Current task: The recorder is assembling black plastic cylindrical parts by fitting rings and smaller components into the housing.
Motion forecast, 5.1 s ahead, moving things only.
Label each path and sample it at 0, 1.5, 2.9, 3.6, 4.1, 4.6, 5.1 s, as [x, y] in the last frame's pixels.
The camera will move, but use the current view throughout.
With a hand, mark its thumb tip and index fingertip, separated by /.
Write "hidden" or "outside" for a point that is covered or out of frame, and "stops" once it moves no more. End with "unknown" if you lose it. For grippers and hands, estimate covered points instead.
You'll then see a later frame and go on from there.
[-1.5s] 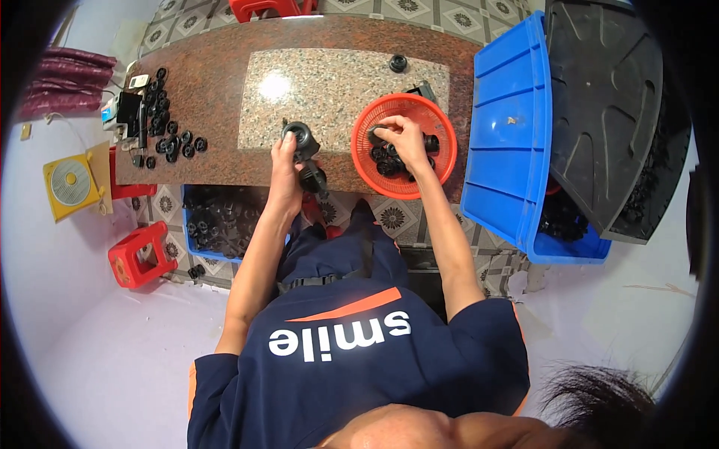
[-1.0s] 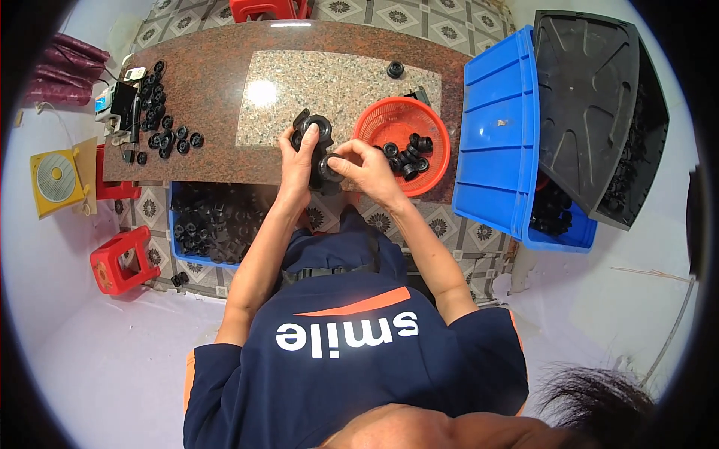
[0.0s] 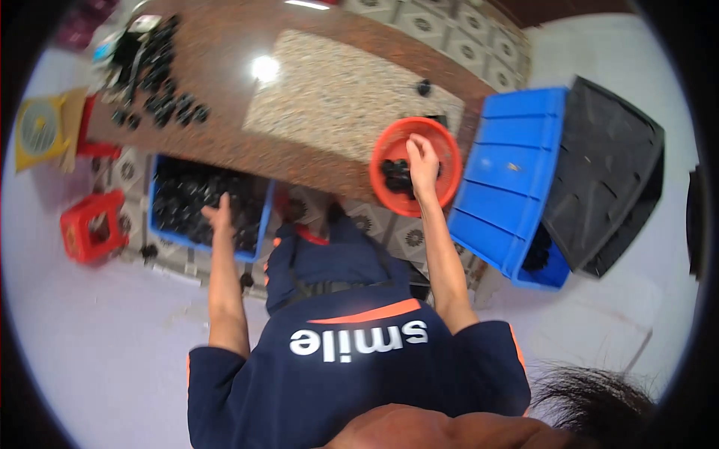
black toy car chassis: [438, 119] [337, 155] [348, 166] [351, 176] [354, 178] [327, 137] [333, 129]
black plastic wheel: [424, 86] [425, 103] [397, 151] [396, 165] [394, 158] [352, 98] [358, 99]
black plastic wheel: hidden hidden [429, 104] [429, 104] [429, 104] [413, 105] [377, 139]
left hand: [230, 192]/[214, 200] [360, 126]/[334, 108] [395, 173]/[367, 115] [396, 179]/[382, 134] [403, 166]/[389, 134] [359, 99]/[340, 94] [369, 103]/[329, 84]
right hand: [412, 144]/[415, 137] [420, 102]/[425, 94] [399, 149]/[401, 139] [402, 167]/[387, 128] [401, 145]/[387, 124] [410, 106]/[416, 99] [378, 137]/[384, 128]

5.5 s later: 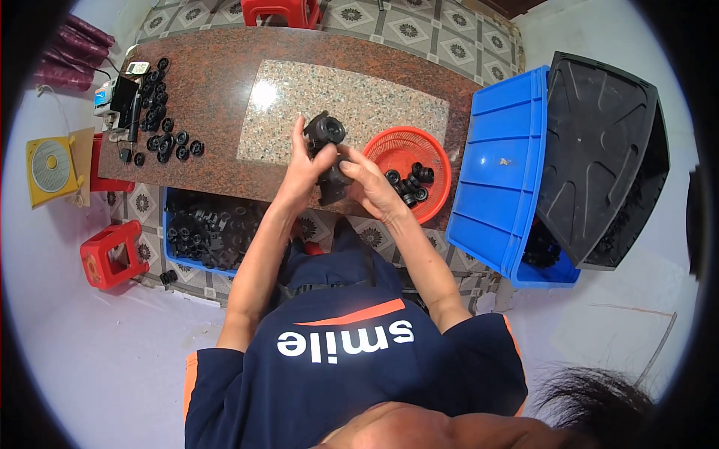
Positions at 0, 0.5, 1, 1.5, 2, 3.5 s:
black toy car chassis: [327, 157] [331, 177] [336, 188] [324, 209] [340, 195] [329, 196]
black plastic wheel: [329, 130] [339, 153] hidden hidden hidden hidden
black plastic wheel: [339, 171] [339, 196] hidden hidden hidden hidden
black plastic wheel: hidden hidden hidden hidden [379, 162] [325, 168]
left hand: [331, 145]/[296, 120] [347, 197]/[313, 137] [314, 187]/[313, 143] [333, 206]/[326, 169] [362, 202]/[334, 153] [323, 166]/[311, 159]
right hand: [342, 164]/[331, 149] [349, 192]/[334, 174] [343, 220]/[345, 184] [391, 176]/[389, 162] [383, 165]/[387, 156] [378, 173]/[387, 163]

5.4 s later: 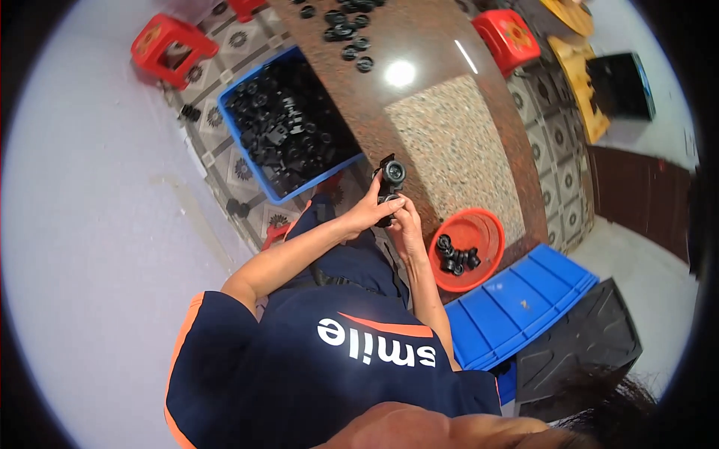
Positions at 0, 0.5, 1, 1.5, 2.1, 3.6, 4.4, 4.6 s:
black toy car chassis: [388, 191] [343, 185] [305, 102] hidden hidden hidden hidden hidden
black plastic wheel: [394, 173] [337, 170] [301, 94] hidden hidden hidden hidden hidden
black plastic wheel: [392, 203] [344, 188] [309, 110] hidden hidden hidden hidden hidden
black wheeled toy chassis: [191, 112] [191, 112] [191, 112] [191, 112] [191, 112] [210, 157] hidden hidden
black wheeled toy chassis: [237, 208] [237, 208] [237, 208] [237, 208] [237, 208] [199, 176] hidden hidden
left hand: [402, 200]/[387, 169] [331, 198]/[319, 196] [304, 235]/[298, 231] [240, 217]/[236, 219] [247, 212]/[242, 223] [205, 188]/[202, 188] [279, 141]/[263, 118] [281, 137]/[266, 115]
right hand: [398, 205]/[395, 193] [343, 184]/[345, 186] [306, 110]/[319, 105] [265, 112]/[259, 101] [209, 132]/[203, 126] [225, 159]/[222, 157] [299, 129]/[323, 113] [296, 129]/[320, 113]

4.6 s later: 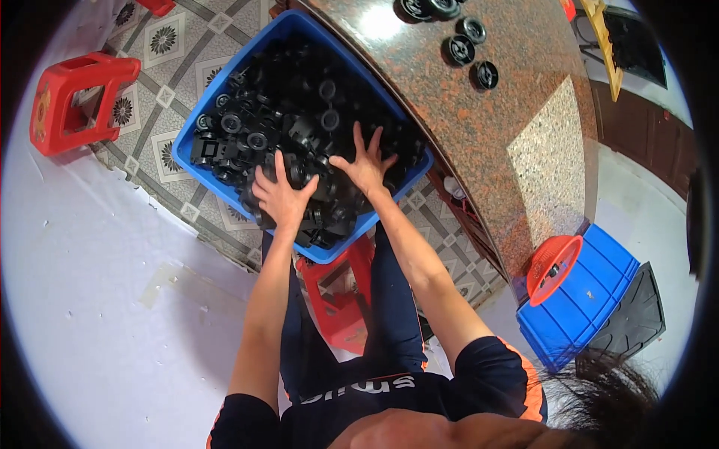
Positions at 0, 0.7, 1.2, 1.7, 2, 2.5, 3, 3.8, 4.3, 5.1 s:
blue crate of assembled chassis: [300, 135] [328, 150] [376, 209] stops
red plastic stool: [339, 296] [339, 296] [339, 296] [383, 294] [371, 285] [378, 307] hidden hidden hidden hidden
left hand: [313, 183]/[277, 156] [270, 218]/[244, 214] [268, 286]/[245, 278] [366, 275]/[341, 251] [353, 278]/[333, 252] [355, 271]/[348, 250] [505, 290]/[505, 273] [595, 340]/[602, 330] [618, 352]/[634, 349] [633, 325]/[642, 324]
right hand: [330, 161]/[358, 125] [404, 161]/[424, 147] [442, 266]/[442, 258] [407, 347]/[405, 345] [383, 333]/[380, 330] [386, 333]/[382, 329] [567, 383]/[572, 384] [602, 346]/[598, 343] [616, 341]/[615, 343] [617, 340]/[616, 339]

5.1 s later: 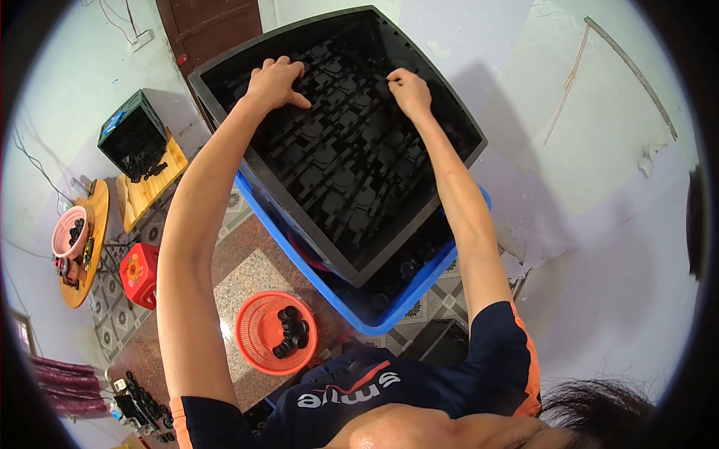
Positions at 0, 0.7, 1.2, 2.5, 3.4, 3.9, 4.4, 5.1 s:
stack of black toy chassis: [343, 84] [330, 83] [332, 84] [344, 80] [346, 68] [343, 23] [131, 260] [211, 337]
left hand: [304, 108]/[300, 71] [299, 97]/[294, 76] [297, 102]/[298, 73] [318, 95]/[300, 59] [298, 67]/[302, 32] outside unknown
right hand: [375, 88]/[386, 80] [346, 87]/[367, 83] [347, 94]/[364, 84] [363, 91]/[375, 72] [365, 84]/[378, 67] [390, 16]/outside [119, 161]/[114, 143] [219, 319]/[207, 312]

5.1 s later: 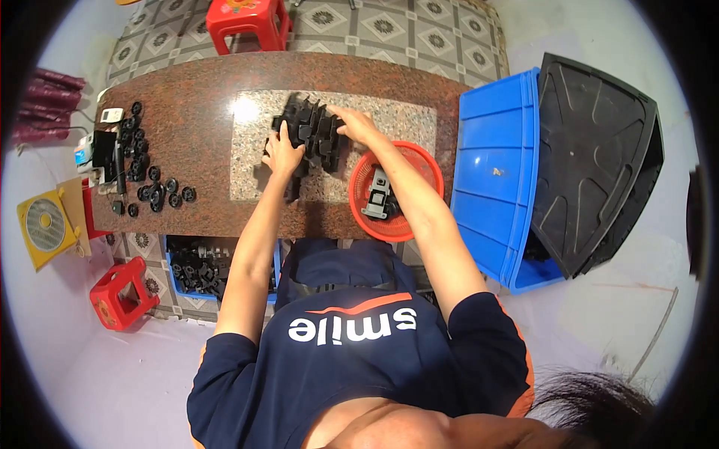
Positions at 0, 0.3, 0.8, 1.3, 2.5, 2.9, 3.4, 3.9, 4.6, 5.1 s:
black toy car chassis: [379, 194] [379, 194] [368, 197] [366, 222] [362, 233] [364, 259] [346, 221] [350, 208] [359, 206] [360, 211]
black plastic wheel: hidden hidden hidden [394, 181] [369, 218] [366, 243] [334, 198] [344, 188] [354, 186] [358, 193]
black plastic wheel: hidden hidden hidden hidden hidden hidden [375, 177] [364, 217] [375, 211] [371, 226]
left hand: [301, 145]/[279, 119] [304, 159]/[291, 135] [374, 202]/[352, 174] [377, 215]/[342, 192] [383, 233]/[345, 190] [378, 253]/[365, 218] [342, 201]/[334, 194] [356, 190]/[329, 177] [381, 219]/[332, 193] [373, 230]/[339, 199]
right hand: [340, 127]/[333, 108] [389, 167]/[396, 169] [374, 212]/[379, 207] [389, 186]/[392, 169] [375, 221]/[370, 203] [370, 244]/[357, 227] [377, 176]/[380, 173] [371, 215]/[366, 209] [379, 211]/[373, 199] [372, 228]/[357, 203]

